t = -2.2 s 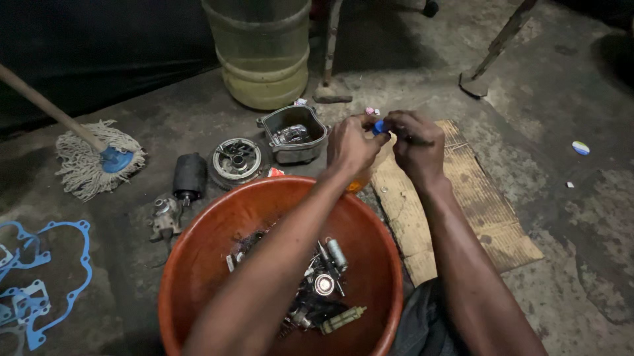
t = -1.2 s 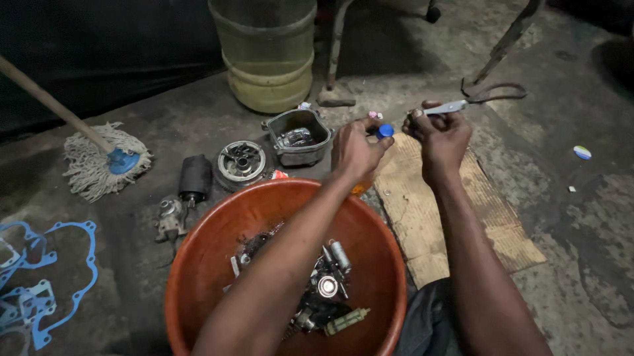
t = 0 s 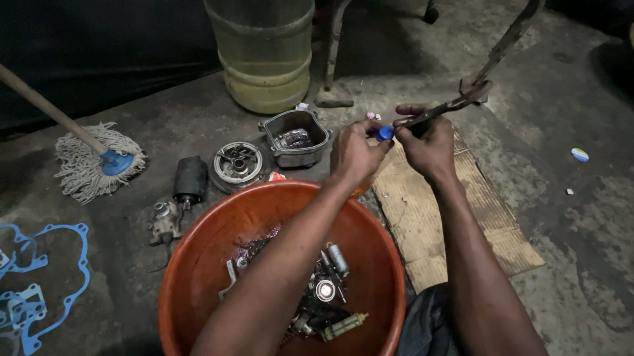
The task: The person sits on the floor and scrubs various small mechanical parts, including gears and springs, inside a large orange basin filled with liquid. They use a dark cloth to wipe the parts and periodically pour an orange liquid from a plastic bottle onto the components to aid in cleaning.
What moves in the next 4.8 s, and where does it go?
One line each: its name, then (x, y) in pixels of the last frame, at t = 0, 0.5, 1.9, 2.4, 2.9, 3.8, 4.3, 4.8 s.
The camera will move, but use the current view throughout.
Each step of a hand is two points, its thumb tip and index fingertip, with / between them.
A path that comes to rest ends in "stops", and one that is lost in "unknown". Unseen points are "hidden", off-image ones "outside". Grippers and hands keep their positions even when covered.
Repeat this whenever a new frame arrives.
clear plastic bottle with blue cap: (366, 180) (365, 182) (370, 165) (349, 179) (349, 177) (349, 171) (354, 175) (364, 168)
metal snips with long curved handles: (444, 109) (422, 107) hidden hidden (310, 176) (309, 175) (312, 179) (324, 169)
left hand: (391, 141)/(380, 130) (390, 141)/(381, 131) (296, 215)/(281, 183) (281, 249)/(271, 228) (254, 224)/(271, 224) (253, 226)/(268, 226) (246, 223)/(264, 220) (241, 223)/(260, 222)
right hand: (399, 129)/(401, 110) (396, 129)/(393, 111) (375, 148)/(366, 167) (322, 209)/(336, 170) (322, 190)/(342, 162) (326, 192)/(334, 162) (322, 205)/(342, 161) (340, 191)/(360, 166)

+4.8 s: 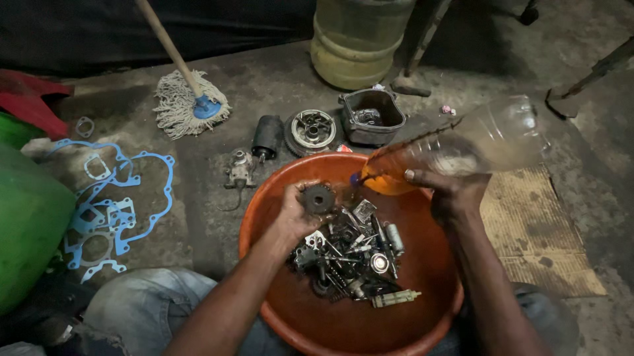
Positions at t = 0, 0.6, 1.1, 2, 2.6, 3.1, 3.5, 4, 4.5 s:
left hand: (310, 183)/(326, 186) (311, 177)/(326, 186) (308, 175)/(325, 184) (311, 180)/(319, 184) (317, 175)/(323, 183) (319, 174)/(323, 185) (319, 173)/(323, 186) (316, 182)/(328, 183) (315, 180)/(335, 186)
right hand: (424, 166)/(448, 147) (411, 168)/(432, 142) (414, 167)/(441, 136) (407, 174)/(436, 140) (427, 156)/(441, 141) (410, 168)/(432, 142) (415, 165)/(430, 145) (410, 171)/(433, 138) (404, 170)/(436, 138)

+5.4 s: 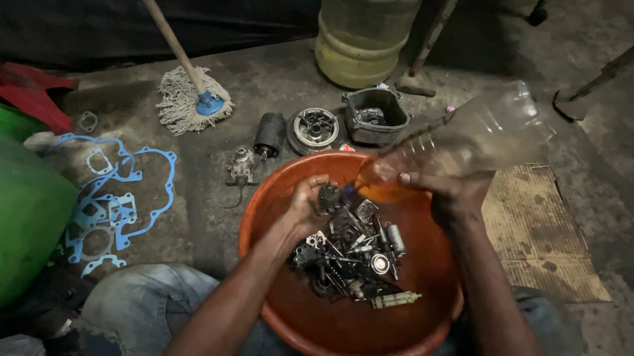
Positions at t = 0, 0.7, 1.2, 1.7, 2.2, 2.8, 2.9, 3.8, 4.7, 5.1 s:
clear plastic bottle with blue cap: (454, 142) (457, 143) (457, 146) (463, 146) (468, 143) (466, 142) (474, 140) (472, 144) (471, 142) (464, 145)
metal snips with long curved handles: (406, 138) (406, 139) (410, 138) (413, 135) (419, 131) (418, 135) (429, 127) (430, 129) (427, 130) (418, 134)
stepped metal gear cluster: (329, 198) (324, 197) (328, 186) (321, 189) (326, 192) (333, 190) (332, 188) (333, 187) (330, 185) (323, 184)
left hand: (325, 174)/(336, 182) (321, 176)/(327, 179) (318, 171)/(333, 174) (310, 174)/(334, 178) (315, 178)/(329, 175) (327, 186)/(338, 178) (327, 183)/(333, 176) (323, 176)/(335, 180) (321, 168)/(330, 176) (308, 170)/(312, 183)
right hand: (420, 158)/(451, 136) (401, 176)/(445, 137) (404, 174)/(434, 139) (417, 171)/(445, 138) (422, 163)/(444, 137) (428, 158)/(450, 136) (428, 161)/(461, 132) (425, 159)/(449, 136) (419, 166)/(452, 138) (417, 167)/(445, 139)

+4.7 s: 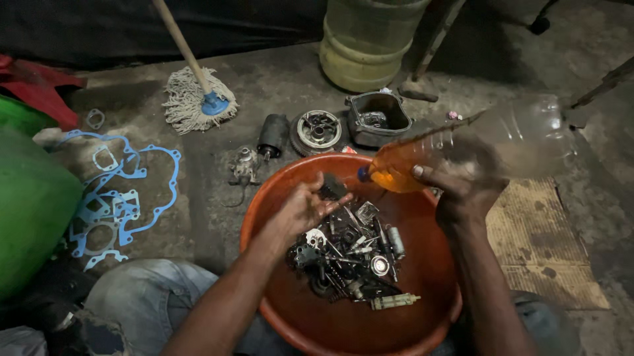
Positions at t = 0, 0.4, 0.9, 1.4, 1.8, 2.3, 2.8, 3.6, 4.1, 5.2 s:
clear plastic bottle with blue cap: (472, 145) (465, 149) (457, 150) (463, 137) (463, 141) (463, 143) (463, 141) (474, 140) (468, 146) (469, 159)
metal snips with long curved handles: (428, 133) (420, 137) (412, 140) (421, 126) (417, 132) (416, 134) (418, 130) (428, 127) (423, 135) hidden
stepped metal gear cluster: (332, 187) (325, 186) (316, 184) (350, 194) (354, 200) (341, 189) (336, 189) (333, 182) (324, 175) (359, 188)
left hand: (323, 171)/(332, 179) (310, 172)/(314, 186) (315, 176)/(333, 172) (340, 175)/(357, 181) (350, 181)/(362, 184) (329, 175)/(344, 176) (321, 172)/(348, 183) (315, 166)/(346, 172) (303, 165)/(333, 164) (354, 173)/(364, 165)
right hand: (420, 169)/(453, 142) (417, 169)/(445, 142) (414, 172)/(441, 143) (421, 162)/(454, 130) (420, 162)/(450, 134) (421, 169)/(444, 135) (414, 169)/(455, 138) (424, 162)/(450, 138) (430, 175)/(454, 133) (471, 150)/(464, 147)

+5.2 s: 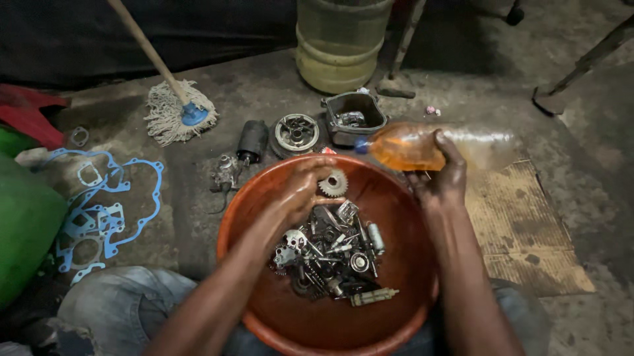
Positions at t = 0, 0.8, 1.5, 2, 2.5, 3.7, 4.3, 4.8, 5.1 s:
clear plastic bottle with blue cap: (439, 147) (508, 134) (604, 171) (611, 177) (623, 177) (547, 141) (583, 145) (556, 158) (509, 154)
stepped metal gear cluster: (333, 182) (297, 184) (498, 184) (495, 195) (512, 197) (469, 221) stops
left hand: (328, 168)/(338, 159) (303, 178)/(303, 176) (473, 178)/(471, 172) (469, 192)/(464, 183) (490, 208)/(498, 190) (441, 178)/(433, 176) (417, 175)/(419, 166) (405, 178)/(406, 181) (377, 197)/(381, 201)
right hand: (439, 138)/(435, 136) (546, 132)/(515, 123) (633, 186)/(606, 174) outside/(611, 180) outside/(616, 179) (583, 143)/(551, 138) (620, 158)/(576, 145) (581, 145)/(552, 151) (481, 164)/(505, 148)

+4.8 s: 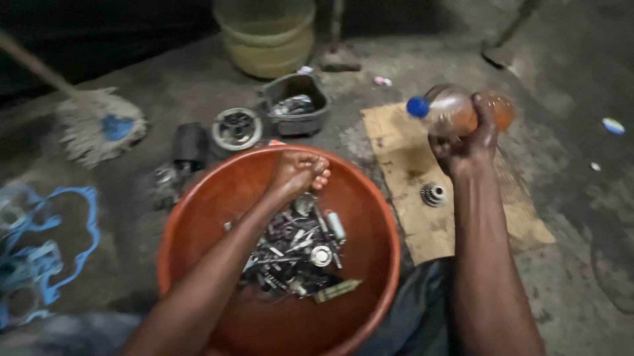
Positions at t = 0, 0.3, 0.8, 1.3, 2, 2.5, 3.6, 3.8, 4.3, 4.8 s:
clear plastic bottle with blue cap: (463, 112) (408, 123) (361, 139) (331, 139) (339, 129) (310, 129) (295, 132) (282, 137) (287, 130) (287, 131)
round silver plate with holes: (219, 259) (219, 259) (219, 259) (225, 242) (233, 216) (238, 214) (223, 217) (220, 219) (219, 220) (230, 212)
left hand: (325, 165)/(329, 166) (303, 191)/(309, 193) (284, 199)/(290, 203) (228, 242)/(229, 236) (221, 206)/(228, 204) (229, 199)/(244, 192) (224, 196)/(232, 202) (223, 192)/(227, 208) (218, 197)/(228, 204) (217, 202)/(233, 191)
right hand: (481, 95)/(459, 105) (382, 140)/(405, 116) (335, 160)/(368, 128) (331, 129)/(329, 134) (322, 136)/(343, 122) (281, 159)/(321, 120) (267, 171)/(301, 122) (253, 180)/(286, 127) (261, 173)/(284, 127) (255, 184)/(295, 123)

